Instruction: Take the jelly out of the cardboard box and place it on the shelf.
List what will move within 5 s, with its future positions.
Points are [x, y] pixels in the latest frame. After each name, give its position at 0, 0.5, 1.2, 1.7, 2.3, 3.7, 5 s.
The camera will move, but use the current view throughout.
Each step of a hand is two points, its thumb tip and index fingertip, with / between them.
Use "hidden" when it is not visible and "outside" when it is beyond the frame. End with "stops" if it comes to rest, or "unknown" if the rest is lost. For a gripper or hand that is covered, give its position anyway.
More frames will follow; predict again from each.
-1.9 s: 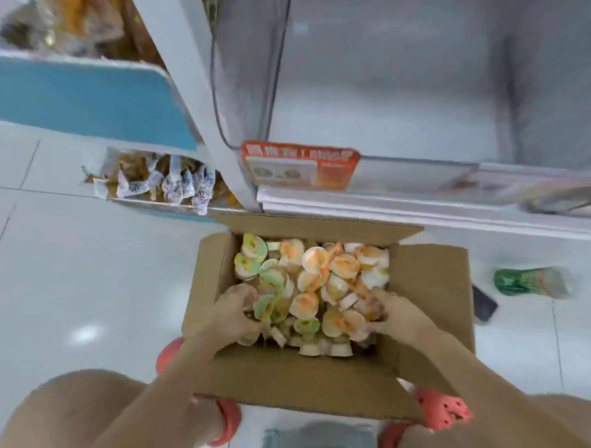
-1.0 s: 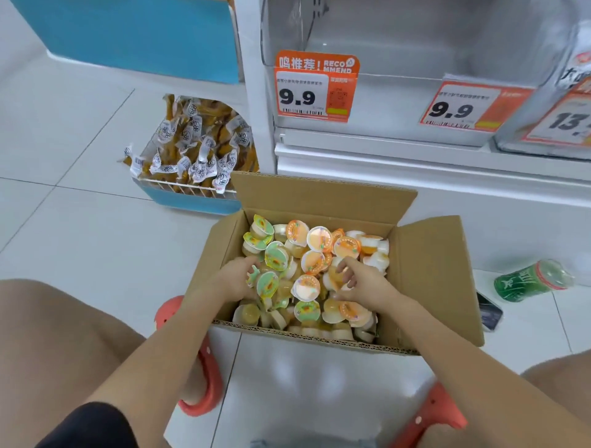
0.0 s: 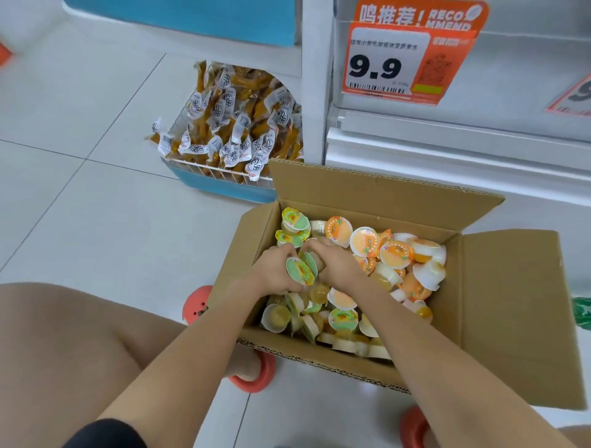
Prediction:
green-lidded jelly cup: [297, 271] [285, 276] [355, 213] [403, 159] outside outside outside
green-lidded jelly cup: [311, 262] [306, 267] [403, 216] [451, 149] outside outside outside
green-lidded jelly cup: hidden hidden hidden hidden hidden [288, 268] [332, 239]
left hand: [305, 289]/[296, 263] [293, 292]/[285, 267] [381, 240]/[386, 210] [475, 140]/[460, 148] [365, 47]/outside [296, 283]/[302, 261] [337, 262]/[346, 231]
right hand: [316, 274]/[303, 252] [305, 284]/[302, 251] [370, 258]/[379, 188] [401, 194]/[412, 101] outside [374, 265]/[373, 243] [354, 251]/[366, 210]

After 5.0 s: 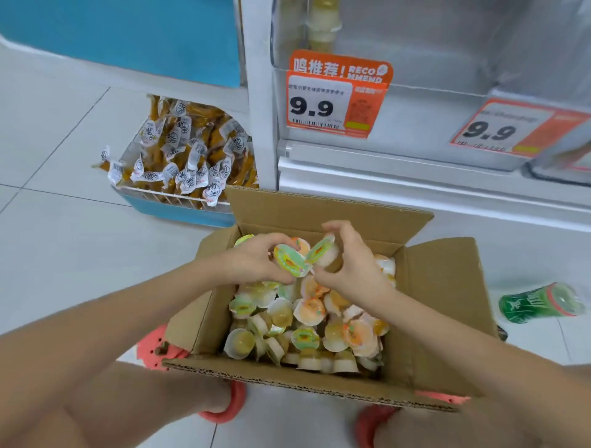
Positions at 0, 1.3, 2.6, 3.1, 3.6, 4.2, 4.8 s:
green-lidded jelly cup: [289, 260] [413, 130] [312, 50] [318, 49] stops
green-lidded jelly cup: [323, 252] [458, 128] [320, 28] stops
green-lidded jelly cup: hidden hidden hidden [246, 248] [246, 248] [252, 241] [256, 237]
green-lidded jelly cup: hidden hidden hidden [270, 270] [270, 270] [275, 266] [280, 262]
left hand: [294, 282]/[302, 251] [406, 157]/[389, 143] [327, 161]/[335, 135] [306, 216]/[308, 201] [234, 279]/[244, 247] [258, 257]/[249, 237] [274, 255]/[259, 236]
right hand: [309, 270]/[318, 230] [410, 152]/[418, 103] [305, 52]/[325, 9] [413, 24]/[428, 1] [302, 281]/[300, 260] [263, 292]/[268, 266] [265, 260]/[284, 241]

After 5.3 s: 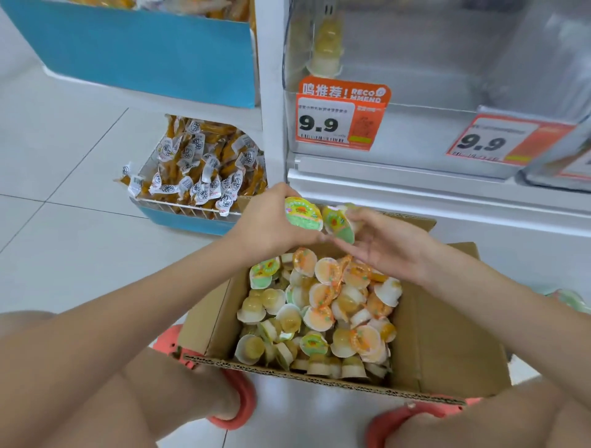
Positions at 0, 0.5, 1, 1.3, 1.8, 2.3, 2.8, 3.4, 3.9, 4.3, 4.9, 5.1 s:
green-lidded jelly cup: [302, 213] [331, 202] [339, 204] [336, 168] [320, 70] [310, 86] [315, 87] hidden hidden hidden hidden hidden
green-lidded jelly cup: [339, 224] [354, 196] [365, 197] [367, 162] [335, 57] [319, 66] stops
left hand: [326, 235]/[303, 197] [364, 235]/[345, 194] [366, 238]/[349, 191] [356, 205]/[341, 142] [301, 151]/[303, 121] [298, 147]/[304, 121] [299, 168]/[301, 136] [263, 296]/[258, 293] [275, 285]/[255, 266] [270, 285]/[254, 274] [262, 279]/[254, 267] [265, 278]/[251, 270]
right hand: [340, 216]/[328, 215] [337, 209]/[346, 185] [336, 216]/[339, 185] [328, 180]/[344, 150] [322, 86]/[336, 54] [311, 88]/[323, 65] [329, 49]/[353, 27] [317, 302]/[316, 284] [316, 337]/[318, 317] [322, 340]/[331, 330] [297, 339]/[315, 329] [303, 337]/[319, 331]

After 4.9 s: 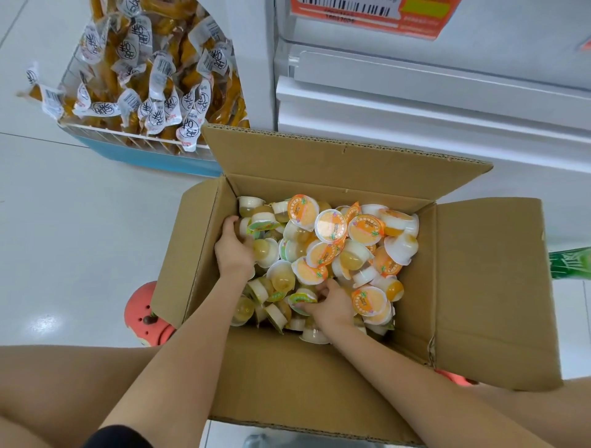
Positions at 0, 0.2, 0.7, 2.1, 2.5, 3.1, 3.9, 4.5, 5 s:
green-lidded jelly cup: [248, 240] [248, 234] [335, 229] outside hidden hidden hidden hidden hidden
green-lidded jelly cup: [303, 300] [306, 304] [406, 242] hidden outside outside outside stops
orange-lidded jelly cup: hidden hidden hidden hidden hidden [320, 257] [320, 257] [321, 254] [350, 280]
left hand: [248, 233]/[238, 218] [252, 234]/[233, 223] [342, 222]/[340, 217] [366, 126]/[345, 22] [333, 83]/outside [350, 112]/[345, 14] [276, 254]/[283, 238] [307, 238]/[290, 236] [288, 270]/[287, 238]
right hand: [292, 301]/[312, 288] [299, 303]/[317, 295] [381, 233]/[390, 212] unknown

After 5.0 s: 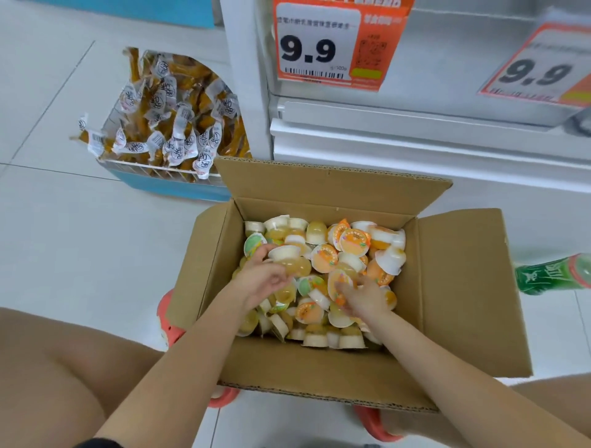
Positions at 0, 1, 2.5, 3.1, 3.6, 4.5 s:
green-lidded jelly cup: hidden [257, 280] [348, 140] outside outside outside
green-lidded jelly cup: hidden [283, 287] [416, 120] outside outside outside
left hand: [285, 278]/[285, 250] [254, 305]/[258, 271] [389, 119]/[399, 132] [325, 32]/[312, 34] [312, 42]/[300, 45] [311, 176]/[312, 165]
right hand: [336, 279]/[350, 277] [284, 293]/[283, 271] [360, 169]/[371, 83] outside outside outside

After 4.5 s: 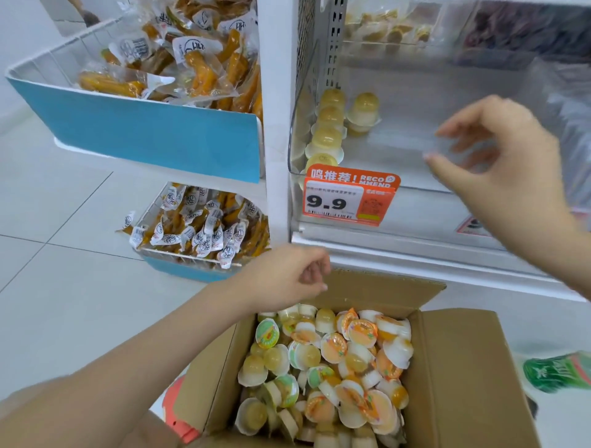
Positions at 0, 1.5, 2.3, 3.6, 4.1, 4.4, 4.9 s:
green-lidded jelly cup: hidden [250, 347] [341, 296] [357, 142] [363, 148] [363, 148] hidden
green-lidded jelly cup: hidden [284, 368] [398, 314] [366, 125] [367, 131] [367, 131] hidden
left hand: [326, 288]/[327, 277] [243, 375]/[251, 337] [395, 346]/[387, 302] [330, 208]/[321, 199] [316, 271]/[315, 250] [271, 363]/[273, 346] [253, 377]/[255, 369]
right hand: [425, 161]/[438, 143] [283, 383]/[287, 351] [375, 374]/[355, 274] [350, 154]/[366, 116] [422, 183]/[430, 169] [359, 396]/[346, 377] [318, 389]/[296, 361]

